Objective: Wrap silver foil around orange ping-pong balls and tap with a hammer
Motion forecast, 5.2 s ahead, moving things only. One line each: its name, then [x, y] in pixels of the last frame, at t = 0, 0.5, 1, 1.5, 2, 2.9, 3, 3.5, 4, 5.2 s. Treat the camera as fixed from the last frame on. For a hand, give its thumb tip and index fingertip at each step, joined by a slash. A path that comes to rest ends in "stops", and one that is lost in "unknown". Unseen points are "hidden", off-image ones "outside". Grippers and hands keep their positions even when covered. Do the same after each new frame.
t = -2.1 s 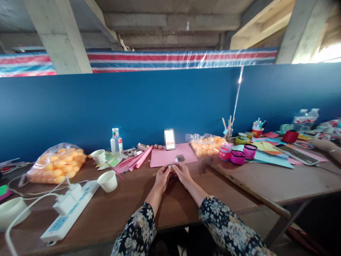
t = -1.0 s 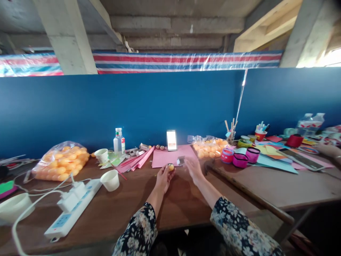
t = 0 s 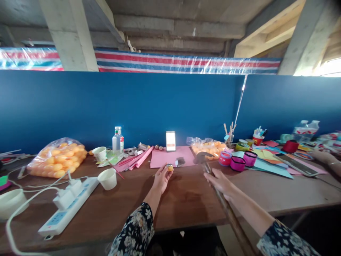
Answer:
claw hammer with long wooden handle: [225, 203] [202, 203] [199, 203] [198, 201] [196, 203] [193, 202] stops
right hand: [206, 173]/[206, 174] [185, 177]/[188, 180] [182, 176]/[185, 178] [183, 172]/[186, 175] [182, 175]/[184, 178] [180, 175]/[182, 177] [180, 175]/[182, 177] [180, 176]/[183, 178] stops

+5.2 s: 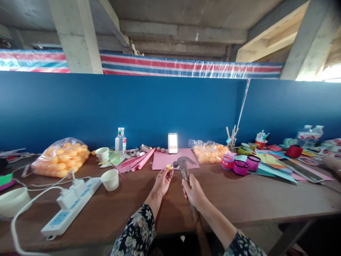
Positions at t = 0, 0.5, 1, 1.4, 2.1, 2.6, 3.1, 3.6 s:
claw hammer with long wooden handle: [193, 206] [194, 207] [194, 207] [195, 206] [193, 207] [193, 206] [192, 207] [213, 207]
right hand: [182, 180]/[186, 183] [182, 181]/[185, 184] [182, 181]/[185, 184] [183, 180]/[186, 184] [182, 181]/[185, 184] [183, 181]/[185, 184] [182, 182]/[185, 186] [193, 181]/[194, 185]

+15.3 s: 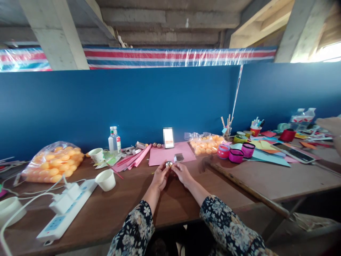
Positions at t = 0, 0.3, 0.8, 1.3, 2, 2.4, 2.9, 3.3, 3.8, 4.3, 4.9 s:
right hand: [172, 166]/[172, 169] [171, 166]/[172, 169] [172, 166]/[172, 169] [172, 166]/[172, 170] [172, 165]/[173, 169] [173, 166]/[173, 163] [171, 168]/[171, 163] stops

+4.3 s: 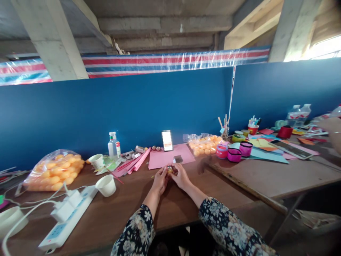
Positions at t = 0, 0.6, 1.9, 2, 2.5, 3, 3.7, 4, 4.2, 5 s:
right hand: [171, 174]/[169, 165] [172, 174]/[168, 166] [171, 172]/[170, 164] [171, 172]/[170, 164] [173, 168]/[172, 161] [179, 159]/[179, 161] [178, 158]/[178, 159] [178, 159]/[176, 160] [178, 160]/[177, 161] [172, 167]/[172, 167]

